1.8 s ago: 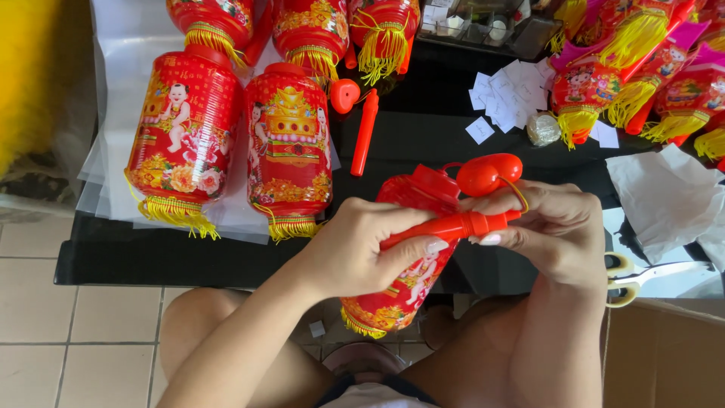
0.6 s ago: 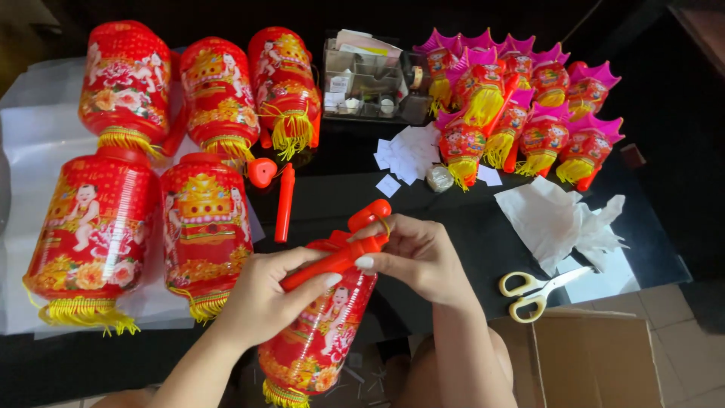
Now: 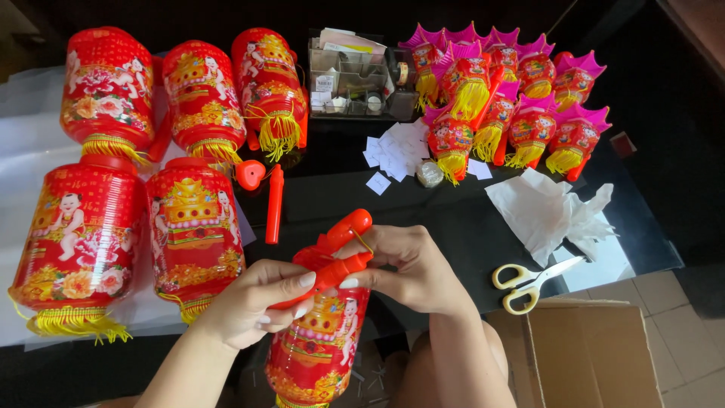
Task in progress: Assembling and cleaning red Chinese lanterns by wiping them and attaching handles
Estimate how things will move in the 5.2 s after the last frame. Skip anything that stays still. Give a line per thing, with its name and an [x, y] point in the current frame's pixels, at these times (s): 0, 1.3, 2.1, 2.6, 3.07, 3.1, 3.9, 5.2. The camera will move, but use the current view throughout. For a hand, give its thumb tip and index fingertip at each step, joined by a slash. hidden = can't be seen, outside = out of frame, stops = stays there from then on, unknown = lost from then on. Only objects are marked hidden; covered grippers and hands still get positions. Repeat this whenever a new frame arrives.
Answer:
red lantern with yellow tassel: [315, 326] [318, 324] [299, 328] [295, 328] stops
red plastic handle tube: [297, 289] [301, 270] [306, 277] [305, 279] [312, 289] [312, 289] [310, 274] [313, 286]
red pointed handle cap: [349, 265] [346, 238] [357, 255] [352, 255] [355, 270] [356, 269] [361, 243] [358, 251]
left hand: [310, 280]/[332, 295] [318, 278]/[320, 251] [322, 283]/[332, 268] [319, 280]/[328, 263] [317, 285]/[327, 301] [317, 286]/[330, 295] [327, 279]/[330, 260] [320, 274]/[327, 307]
right hand: [349, 281]/[339, 260] [335, 247]/[336, 242] [350, 269]/[346, 248] [347, 270]/[342, 251] [349, 287]/[342, 265] [349, 285]/[344, 263] [359, 250]/[350, 250] [359, 260]/[348, 258]

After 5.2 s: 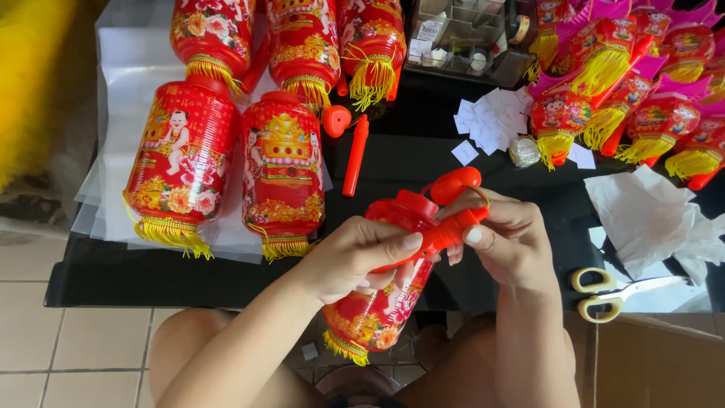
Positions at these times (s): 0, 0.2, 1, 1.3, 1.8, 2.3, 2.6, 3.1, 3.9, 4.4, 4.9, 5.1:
red lantern with yellow tassel: [382, 283] [396, 286] [412, 278] [408, 278] [407, 279] [408, 281] [408, 282] [403, 280] [423, 272] [405, 263] stops
red plastic handle tube: [408, 249] [410, 262] [415, 229] [414, 236] [407, 247] [413, 230] [413, 231] [421, 233] [417, 233] [420, 234] [423, 231] [419, 228]
red pointed handle cap: [463, 222] [473, 230] [459, 204] [458, 211] [459, 218] [457, 207] [456, 207] [462, 207] [483, 201] [483, 201] [488, 203] [489, 211]
left hand: [419, 238]/[420, 274] [423, 233]/[405, 292] [424, 245]/[414, 214] [416, 229]/[404, 275] [416, 226]/[402, 269] [427, 235]/[417, 243] [430, 245]/[410, 215] [420, 232]/[417, 256] [413, 220]/[423, 259] [429, 250]/[440, 229] [429, 250]/[429, 225] [420, 242]/[426, 224]
right hand: [465, 233]/[448, 228] [476, 248]/[450, 231] [455, 214]/[444, 209] [457, 220]/[441, 212] [459, 229]/[440, 224] [456, 217]/[441, 206] [454, 213]/[441, 209] [460, 209]/[446, 210] [492, 217]/[477, 182] [482, 210]/[477, 187] [483, 216]/[482, 189] [473, 225]/[481, 198]

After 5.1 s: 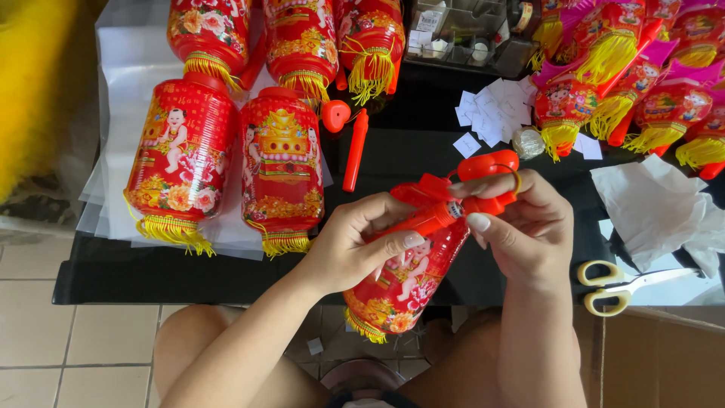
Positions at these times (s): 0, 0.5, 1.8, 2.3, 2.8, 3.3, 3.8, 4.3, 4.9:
red lantern with yellow tassel: [406, 261] [404, 258] [392, 266] [392, 267] [390, 267] [390, 274] [376, 277] [401, 298] [408, 301]
red plastic handle tube: [417, 223] [407, 212] [411, 231] [409, 226] [406, 233] [402, 226] [395, 251] [401, 230] [403, 234]
red pointed handle cap: [487, 205] [463, 215] [470, 213] [463, 209] [460, 216] [462, 206] [459, 238] [460, 204] [460, 211]
left hand: [418, 238]/[423, 220] [407, 219]/[411, 215] [415, 236]/[422, 236] [413, 231]/[419, 231] [413, 229]/[417, 240] [422, 229]/[416, 216] [409, 238]/[413, 266] [419, 237]/[411, 224] [409, 235]/[410, 242]
right hand: [471, 220]/[479, 192] [433, 233]/[451, 207] [471, 225]/[470, 197] [463, 220]/[465, 190] [459, 230]/[459, 205] [457, 218]/[458, 200] [462, 249]/[456, 228] [459, 211]/[463, 208] [463, 226]/[458, 197]

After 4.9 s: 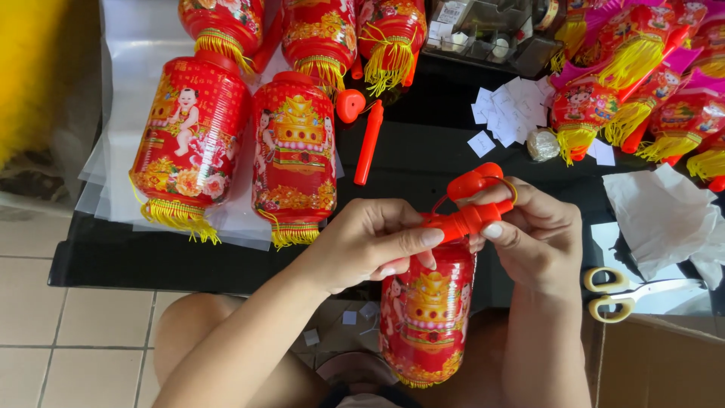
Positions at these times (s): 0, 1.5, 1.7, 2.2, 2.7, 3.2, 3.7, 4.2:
red lantern with yellow tassel: [427, 304] [417, 309] [409, 313] [405, 316] [419, 311] [415, 313] [416, 303] [419, 306]
red plastic handle tube: [425, 235] [418, 253] [422, 254] [429, 226] [423, 267] [430, 226] [430, 220] [418, 254]
red pointed handle cap: [485, 214] [488, 237] [492, 239] [482, 206] [497, 250] [485, 202] [475, 198] [491, 230]
left hand: [432, 237]/[431, 244] [431, 241]/[443, 258] [437, 247]/[433, 262] [441, 239]/[424, 211] [433, 246]/[450, 282] [444, 243]/[422, 222] [426, 224]/[423, 208] [432, 240]/[443, 275]
right hand: [488, 229]/[483, 199] [496, 250]/[484, 225] [496, 255]/[488, 222] [482, 216]/[478, 199] [507, 261]/[492, 233] [486, 213]/[480, 197] [471, 206]/[472, 206] [494, 248]/[478, 220]

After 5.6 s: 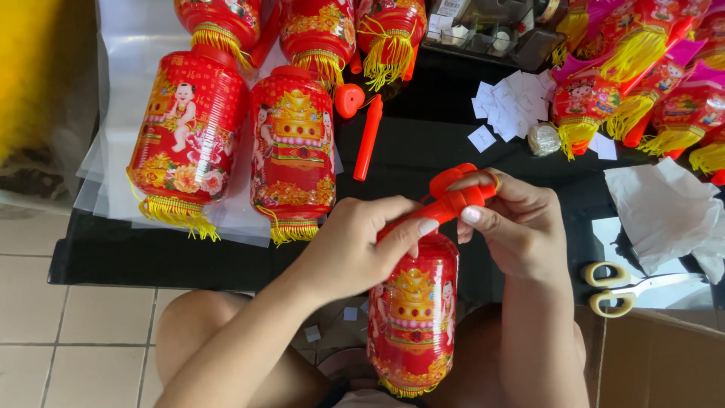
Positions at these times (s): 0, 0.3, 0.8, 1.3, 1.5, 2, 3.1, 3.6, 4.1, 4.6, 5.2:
red lantern with yellow tassel: [412, 308] [419, 303] [415, 309] [416, 310] [417, 308] [415, 294] [407, 274] [422, 279] [440, 299] [470, 287] [463, 287]
red plastic handle tube: [413, 221] [418, 212] [425, 225] [421, 225] [426, 221] [413, 235] [423, 259] [430, 233] [440, 225] [428, 220] [428, 222]
red pointed handle cap: [468, 198] [474, 188] [482, 205] [480, 208] [492, 194] [467, 150] [456, 159] [473, 158] [523, 182] [490, 196] [493, 196]
left hand: [431, 226]/[418, 244] [438, 227]/[427, 194] [437, 232]/[433, 258] [440, 236]/[418, 254] [438, 237]/[438, 235] [426, 193]/[456, 224] [429, 223]/[457, 245] [435, 206]/[445, 221] [451, 240]/[463, 221] [445, 238]/[450, 207] [443, 242]/[451, 204]
right hand: [465, 212]/[456, 190] [469, 201]/[465, 180] [480, 224]/[468, 197] [474, 225]/[464, 201] [498, 209]/[479, 180] [485, 154]/[451, 147] [472, 156]/[449, 161] [489, 160]/[461, 155] [540, 196]/[510, 170] [485, 212]/[476, 184] [493, 212]/[481, 181]

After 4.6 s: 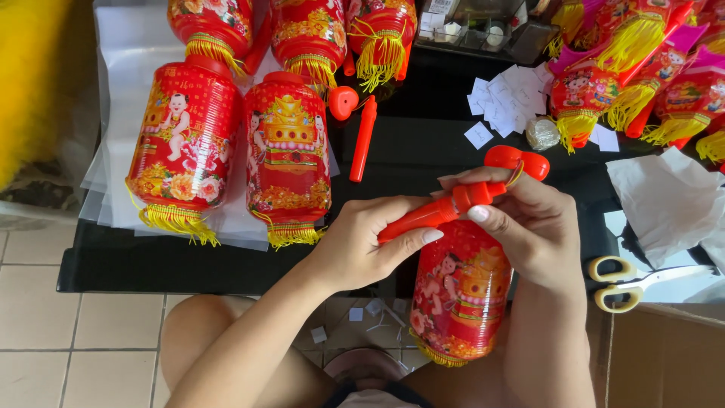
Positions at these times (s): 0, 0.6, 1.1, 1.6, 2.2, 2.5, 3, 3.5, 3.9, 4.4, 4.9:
red lantern with yellow tassel: [460, 286] [454, 286] [454, 288] [452, 288] [446, 291] [445, 289] [449, 284] [446, 280] [446, 280] [443, 277] [429, 275]
red plastic handle tube: [417, 220] [417, 222] [416, 223] [414, 228] [414, 235] [414, 221] [412, 216] [413, 210] [416, 214] [415, 208] [375, 188]
red pointed handle cap: [478, 194] [481, 194] [478, 206] [473, 206] [469, 199] [462, 189] [460, 183] [448, 183] [452, 187] [445, 175] [394, 130]
left hand: [434, 238]/[439, 206] [431, 241]/[440, 203] [428, 242]/[434, 207] [434, 246]/[436, 231] [424, 231]/[446, 252] [433, 237]/[422, 209] [429, 237]/[416, 205] [428, 223]/[398, 219] [430, 230]/[405, 226] [431, 213]/[428, 218] [382, 166]/[396, 182]
right hand: [472, 210]/[463, 183] [481, 210]/[469, 179] [471, 224]/[460, 196] [468, 223]/[450, 203] [469, 216]/[450, 200] [459, 204]/[444, 184] [457, 195]/[445, 178] [436, 194]/[431, 185] [444, 198]/[432, 188] [442, 186]/[439, 183] [404, 289]/[437, 183]

